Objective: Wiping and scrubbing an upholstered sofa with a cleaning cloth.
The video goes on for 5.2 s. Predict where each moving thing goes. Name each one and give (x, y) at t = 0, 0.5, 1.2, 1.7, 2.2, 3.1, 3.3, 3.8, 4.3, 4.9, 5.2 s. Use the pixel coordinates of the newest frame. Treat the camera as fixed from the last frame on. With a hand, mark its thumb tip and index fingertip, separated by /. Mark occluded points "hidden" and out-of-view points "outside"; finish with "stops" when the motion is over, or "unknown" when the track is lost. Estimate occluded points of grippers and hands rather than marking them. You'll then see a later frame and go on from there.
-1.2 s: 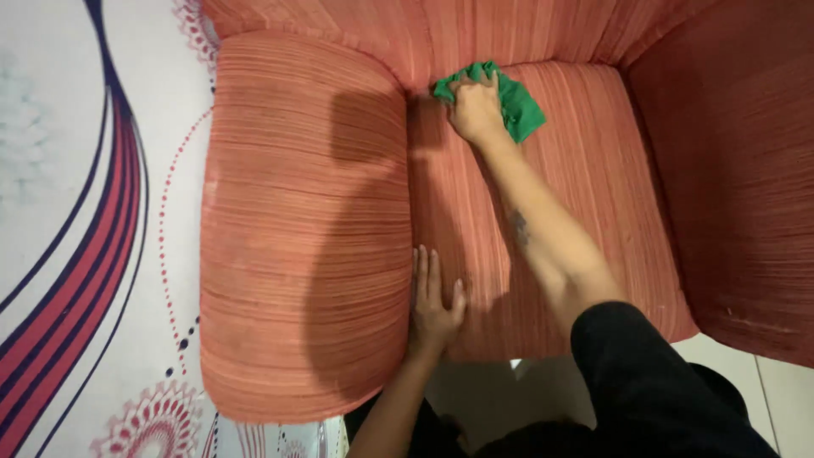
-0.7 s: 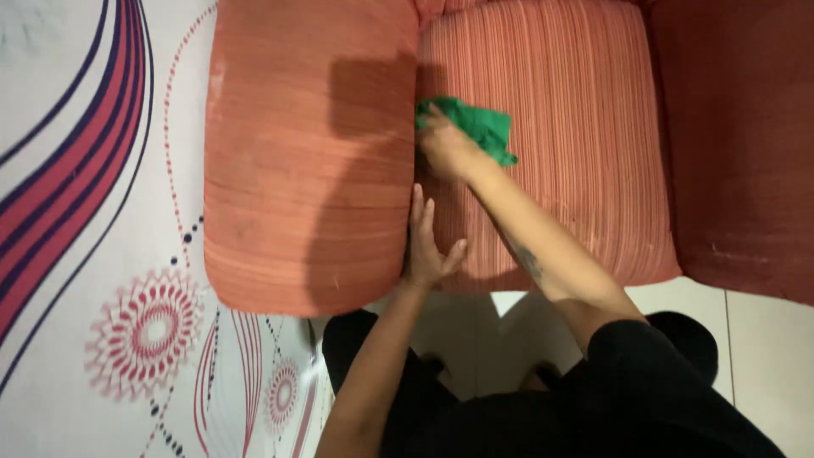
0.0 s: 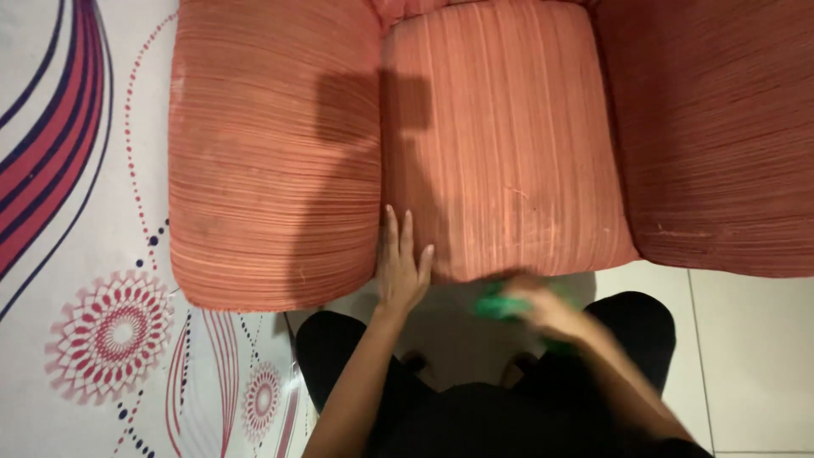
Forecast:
green cleaning cloth: (511, 308) (527, 225) (215, 141) (160, 51) (203, 237) (590, 117) (536, 144) (529, 240) outside outside (743, 223)
left hand: (430, 247)/(407, 212) (434, 271)/(391, 233) (264, 290)/(214, 277) (273, 297)/(228, 285) (245, 341)/(169, 353) (254, 196)/(190, 167) (303, 178)/(231, 138) (367, 170)/(287, 106) (372, 134)/(282, 81) (352, 98)/(266, 60) (342, 99)/(269, 72)
right hand: (521, 312)/(506, 297) (495, 232)/(496, 204) (222, 150)/(179, 121) (106, 119)/(82, 92) (210, 301)/(164, 303) (588, 87)/(586, 110) (489, 158)/(501, 131) (531, 253)/(529, 238) outside outside (751, 209)/(748, 204)

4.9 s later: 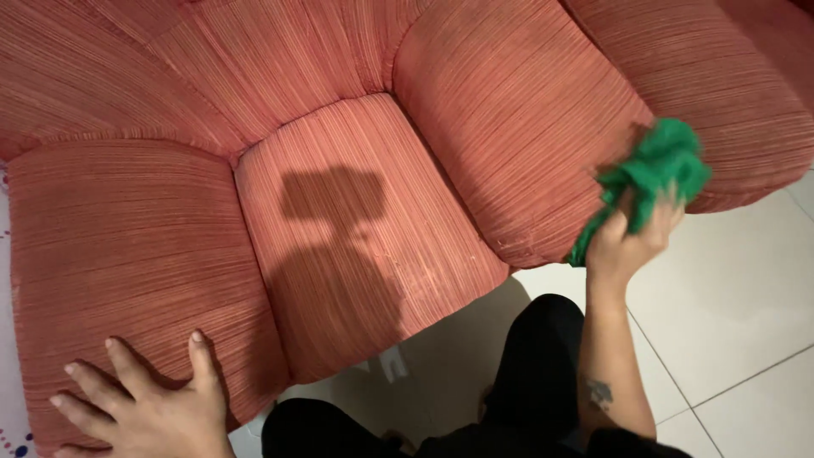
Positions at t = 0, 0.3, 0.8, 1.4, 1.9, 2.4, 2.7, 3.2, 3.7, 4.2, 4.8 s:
green cleaning cloth: (649, 176) (588, 242) (492, 301) (387, 155) (321, 151) (275, 225) (320, 322) (446, 257) (360, 159) (401, 168) (580, 284)
left hand: (194, 340)/(111, 346) (194, 335)/(121, 349) (183, 322)/(102, 330) (173, 352)/(99, 361) (171, 371)/(101, 384) (170, 365)/(106, 374) (170, 365)/(110, 370) (159, 376)/(103, 383) (160, 376)/(105, 391) (162, 376)/(108, 380) (176, 387)/(122, 389)
right hand: (621, 189)/(633, 172) (585, 231)/(584, 224) (496, 288)/(498, 269) (379, 149)/(385, 141) (289, 168)/(287, 155) (259, 273)/(250, 264) (329, 370)/(301, 367) (421, 280)/(422, 260) (345, 162)/(340, 143) (398, 169)/(391, 147) (580, 260)/(586, 261)

